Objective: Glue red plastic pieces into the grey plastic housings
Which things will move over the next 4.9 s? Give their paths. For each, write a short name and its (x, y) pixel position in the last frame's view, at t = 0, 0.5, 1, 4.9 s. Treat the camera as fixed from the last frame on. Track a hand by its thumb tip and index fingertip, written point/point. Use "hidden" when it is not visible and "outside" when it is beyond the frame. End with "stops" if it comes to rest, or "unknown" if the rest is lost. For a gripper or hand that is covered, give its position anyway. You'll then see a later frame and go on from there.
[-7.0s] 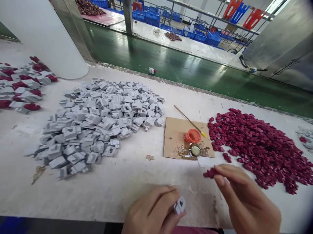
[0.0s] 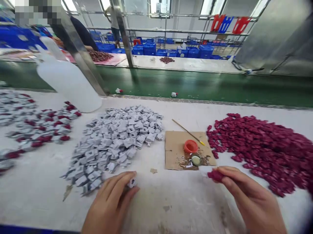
grey plastic housing: (132, 182) (177, 203) (191, 205) (126, 89)
red plastic piece: (215, 175) (214, 164) (206, 159) (128, 91)
grey plastic housing: hidden (147, 167) (147, 167) (179, 215)
left hand: (134, 187)/(133, 174) (169, 211)/(175, 204) (178, 207)/(186, 199) (185, 226)/(178, 206)
right hand: (223, 181)/(218, 173) (213, 167)/(209, 158) (205, 164)/(197, 160) (205, 192)/(198, 185)

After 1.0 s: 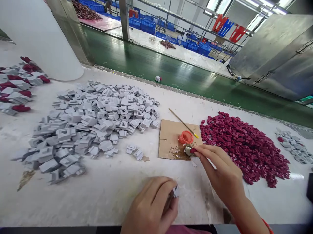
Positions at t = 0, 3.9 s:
grey plastic housing: (176, 191) (119, 63)
red plastic piece: (193, 151) (122, 66)
grey plastic housing: (139, 155) (169, 202)
left hand: (169, 194)/(178, 187) (174, 212)/(170, 194)
right hand: (200, 155)/(193, 150) (199, 180)/(195, 175)

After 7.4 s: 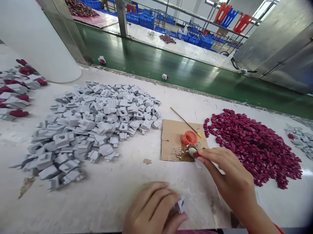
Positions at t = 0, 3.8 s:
grey plastic housing: (180, 205) (157, 75)
red plastic piece: (197, 155) (78, 52)

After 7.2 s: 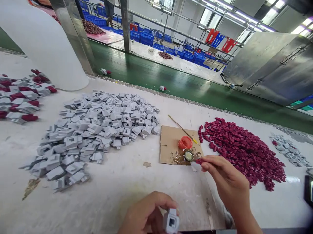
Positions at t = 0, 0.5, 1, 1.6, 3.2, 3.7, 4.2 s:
grey plastic housing: hidden hidden (172, 202) (168, 204) (172, 91) stops
red plastic piece: (200, 161) (195, 155) (202, 165) (177, 208) (174, 92) stops
right hand: (205, 164)/(201, 160) (197, 158)/(189, 154) (201, 167)/(199, 163) (180, 204)/(176, 201) unknown

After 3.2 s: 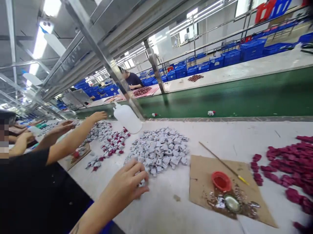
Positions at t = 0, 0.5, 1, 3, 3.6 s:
grey plastic housing: (142, 183) hidden hidden (226, 112) (205, 116)
red plastic piece: hidden hidden (219, 199) (230, 112) (209, 116)

